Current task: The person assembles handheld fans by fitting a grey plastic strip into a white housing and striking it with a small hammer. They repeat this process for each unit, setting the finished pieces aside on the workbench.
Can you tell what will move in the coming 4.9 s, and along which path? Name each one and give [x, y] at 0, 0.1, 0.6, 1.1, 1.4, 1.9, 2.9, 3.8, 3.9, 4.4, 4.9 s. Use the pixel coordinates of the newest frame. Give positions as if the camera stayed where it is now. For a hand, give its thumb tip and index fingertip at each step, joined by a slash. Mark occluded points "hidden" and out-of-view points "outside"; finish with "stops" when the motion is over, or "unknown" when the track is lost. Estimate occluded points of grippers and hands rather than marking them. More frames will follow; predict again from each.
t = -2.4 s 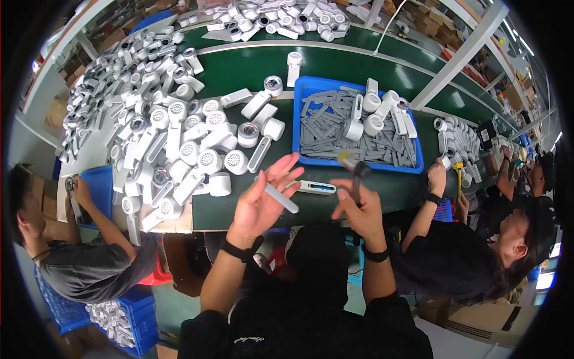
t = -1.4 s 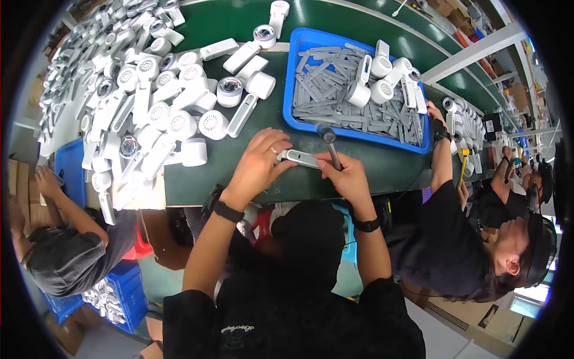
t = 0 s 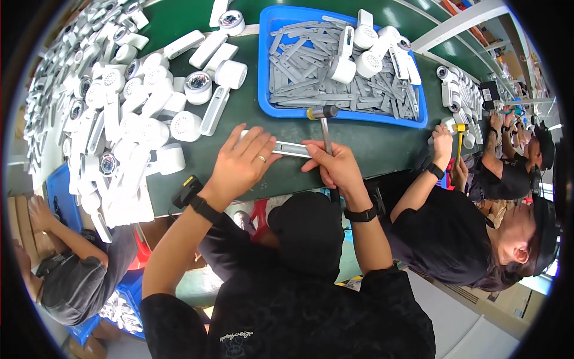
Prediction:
small hammer with yellow and black head: [327, 144] [327, 143] [354, 171] [331, 176] [330, 176] [322, 173] [358, 146] [351, 143] [350, 143] [352, 144] [354, 147]
white handheld fan: [278, 146] [280, 147] [284, 148] [286, 146] [284, 148] [276, 144] [267, 156] stops
left hand: [274, 155]/[275, 139] [278, 153]/[283, 138] [284, 156]/[295, 149] [283, 155]/[295, 148] [285, 151]/[289, 135] [278, 152]/[277, 139] [261, 136]/[251, 118] [260, 34]/[260, 33] [259, 32]/[258, 31] [280, 46]/[275, 47] [280, 16]/[274, 20]
right hand: [311, 146]/[303, 146] [310, 147]/[303, 146] [355, 164]/[337, 155] [330, 172]/[317, 161] [330, 174]/[318, 162] [320, 170]/[306, 162] [345, 142]/[338, 135] stops

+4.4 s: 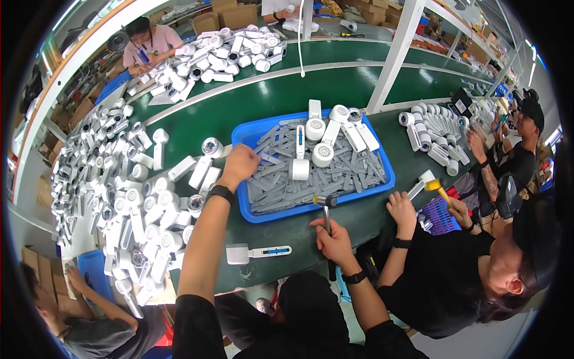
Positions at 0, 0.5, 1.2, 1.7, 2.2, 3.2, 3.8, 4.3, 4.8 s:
small hammer with yellow and black head: [328, 226] [329, 228] [330, 225] [307, 247] [301, 241] stops
white handheld fan: [257, 253] [257, 253] [257, 253] [264, 251] [256, 251] [266, 249] [265, 249] [261, 251] [268, 248]
grey plastic strip: hidden hidden [275, 205] [274, 252] [269, 250] [272, 248] [271, 249] [269, 250] [274, 248]
grey plastic strip: hidden hidden hidden hidden [240, 246] [255, 268] [252, 271] [244, 266] [259, 268]
left hand: [253, 158]/[250, 159] [247, 131]/[245, 134] [260, 198]/[261, 196] [266, 251]/[267, 246] [257, 259]/[249, 244] [257, 258]/[255, 246] [256, 258]/[256, 247] [254, 260]/[253, 246] [259, 259]/[272, 249]
right hand: [317, 227]/[311, 224] [318, 228]/[313, 226] [318, 226]/[312, 217] [289, 251]/[287, 246] [286, 245]/[283, 240] stops

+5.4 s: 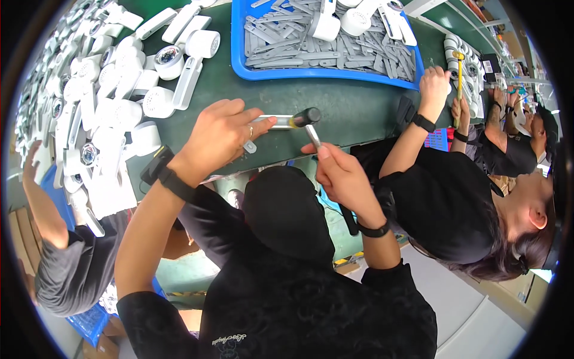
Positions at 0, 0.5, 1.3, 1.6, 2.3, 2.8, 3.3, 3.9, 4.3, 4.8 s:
small hammer with yellow and black head: [319, 151] [325, 152] [283, 128] [268, 122] [261, 126] [248, 138] [245, 135] [239, 134] [305, 102] [307, 103]
white handheld fan: [267, 121] [263, 123] [221, 112] [217, 115] [216, 114] [216, 115] [215, 119] [216, 115] stops
grey plastic strip: [279, 121] [275, 122] [213, 120] [211, 121] [209, 121] [209, 121] [206, 126] [206, 127] hidden hidden
grey plastic strip: [249, 145] [254, 140] [203, 161] [203, 166] [200, 167] [199, 163] [202, 160] [204, 154] [191, 140] [191, 145]
left hand: [251, 130]/[271, 117] [248, 131]/[264, 113] [206, 147]/[206, 124] [206, 148]/[205, 125] [203, 149]/[203, 127] [203, 149]/[201, 129] [202, 148]/[197, 132] [202, 146]/[198, 130] [200, 140]/[194, 125] [203, 143]/[194, 120]
right hand: [328, 146]/[307, 148] [324, 149]/[310, 152] [284, 134]/[274, 108] [265, 137]/[257, 106] [264, 138]/[255, 104] [256, 154]/[245, 114] [245, 150]/[232, 117] [245, 146]/[236, 118] [303, 112]/[296, 87] [305, 113]/[297, 94]

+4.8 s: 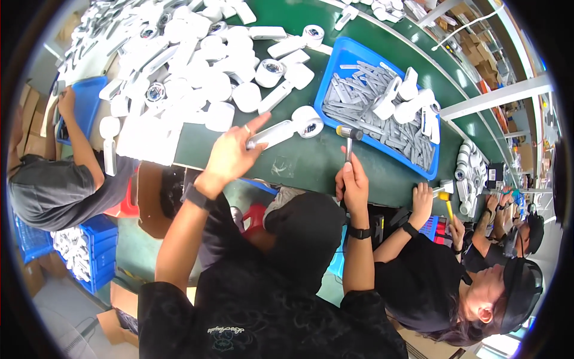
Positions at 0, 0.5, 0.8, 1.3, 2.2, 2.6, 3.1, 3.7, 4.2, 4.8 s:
small hammer with yellow and black head: [349, 158] [317, 151] [315, 152] [309, 153] [351, 162] [344, 170] [342, 168] [371, 173] [376, 172] [379, 172]
white handheld fan: [285, 130] [289, 130] [289, 130] [290, 130] [192, 34] outside hidden hidden hidden hidden
white handheld fan: [387, 100] [387, 100] [387, 100] [387, 100] [387, 100] [387, 100] [387, 100] [387, 95] [366, 70] [319, 156]
grey plastic strip: [250, 144] [257, 164] [257, 165] [257, 165] [157, 58] [171, 72] [196, 98] [276, 73] [316, 66] hidden
left hand: [262, 148]/[264, 127] [260, 150]/[276, 131] [261, 150]/[277, 133] [260, 152]/[277, 132] [178, 53]/[175, 46] [182, 3]/[172, 7] [211, 94]/[218, 102] [381, 114]/[366, 88] [340, 85]/[332, 68] [286, 165]/[299, 135]
right hand: [346, 164]/[343, 148] [318, 160]/[315, 144] [315, 158]/[317, 139] [307, 160]/[310, 143] [342, 168]/[346, 149] [333, 175]/[340, 158] [332, 173]/[334, 157] [364, 173]/[361, 170] [367, 171]/[364, 168] [368, 172]/[366, 170]

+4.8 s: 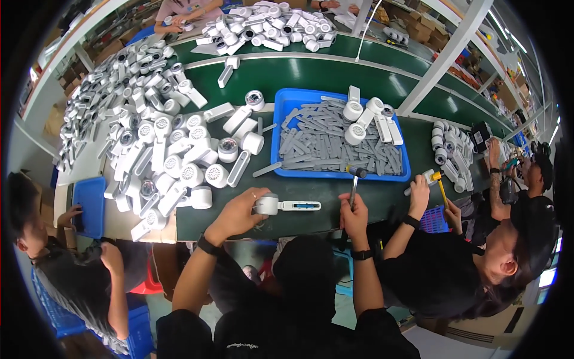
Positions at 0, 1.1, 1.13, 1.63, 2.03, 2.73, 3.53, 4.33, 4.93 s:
small hammer with yellow and black head: [352, 196] [337, 209] [337, 209] [360, 200] [330, 197] [353, 200] [321, 207] [326, 198] [325, 202]
white handheld fan: [285, 206] [281, 206] [281, 206] [281, 206] [281, 206] [281, 206] [278, 202] [287, 202] [298, 204]
grey plastic strip: hidden [299, 198] [301, 198] [333, 192] [302, 205] [323, 192] [295, 206] [299, 206] [304, 206]
grey plastic strip: [266, 170] [266, 170] [266, 170] [269, 168] [285, 185] [228, 188] [242, 193] [253, 189] [265, 185]
left hand: [265, 220]/[268, 193] [293, 183]/[309, 177] [295, 185]/[309, 178] [268, 173]/[265, 159] [297, 202]/[304, 196] [244, 192]/[232, 168] [282, 211]/[284, 197] [282, 211]/[284, 197] [286, 211]/[299, 204]
right hand: [343, 200]/[340, 198] [315, 210]/[313, 204] [317, 209]/[316, 204] [345, 203]/[344, 202] [313, 203]/[312, 197] [334, 204]/[335, 200] [314, 208]/[312, 208] stops

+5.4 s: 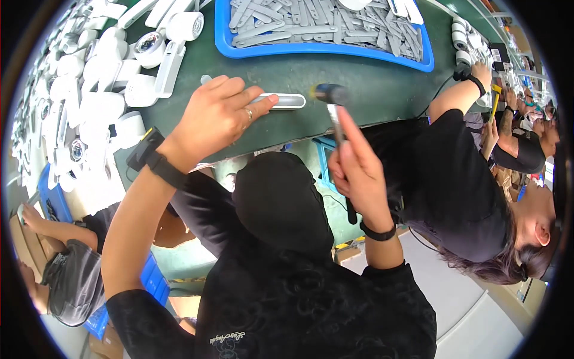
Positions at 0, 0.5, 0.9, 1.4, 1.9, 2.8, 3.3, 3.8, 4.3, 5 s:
small hammer with yellow and black head: [339, 136] [322, 137] [295, 132] [295, 127] [294, 96] [292, 113] [295, 91] [312, 87] [304, 89] [303, 85]
white handheld fan: [265, 101] [266, 101] [247, 103] [244, 98] [236, 106] [245, 103] [238, 103] [232, 102] [238, 102] [242, 101]
grey plastic strip: [283, 101] [282, 99] [268, 100] [265, 95] hidden hidden hidden hidden hidden hidden
grey plastic strip: [206, 80] [204, 80] [179, 90] [181, 85] [190, 98] [214, 132] [228, 100] [255, 99] [259, 101] [260, 100]
left hand: [253, 111]/[271, 98] [255, 114]/[270, 97] [246, 117]/[244, 87] [248, 113]/[244, 91] [227, 143]/[205, 80] [167, 95]/[226, 55] [130, 95]/[216, 51] [237, 111]/[224, 88] [237, 111]/[233, 94] [236, 109]/[235, 89]
right hand: [337, 142]/[330, 110] [332, 151]/[320, 115] [303, 141]/[291, 108] [302, 135]/[292, 105] [279, 104]/[280, 87] [261, 130]/[254, 112] [263, 111]/[261, 103] [290, 95]/[285, 88] [288, 98]/[285, 94] [284, 92]/[279, 93]

